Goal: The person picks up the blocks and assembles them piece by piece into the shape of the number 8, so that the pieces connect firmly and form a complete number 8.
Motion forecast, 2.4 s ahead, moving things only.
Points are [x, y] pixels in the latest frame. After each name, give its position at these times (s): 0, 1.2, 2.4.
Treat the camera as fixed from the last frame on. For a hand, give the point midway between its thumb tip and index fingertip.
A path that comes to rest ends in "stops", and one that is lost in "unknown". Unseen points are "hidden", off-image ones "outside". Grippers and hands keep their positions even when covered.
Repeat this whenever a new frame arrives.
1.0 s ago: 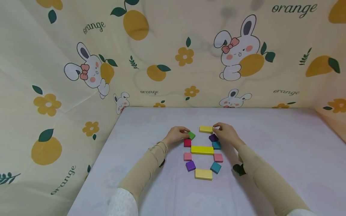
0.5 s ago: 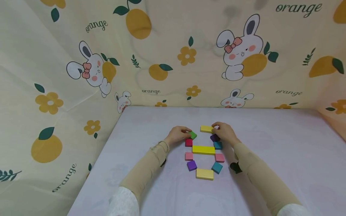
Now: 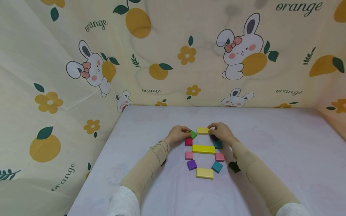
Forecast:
right hand: [211, 129] [218, 131] [220, 135]

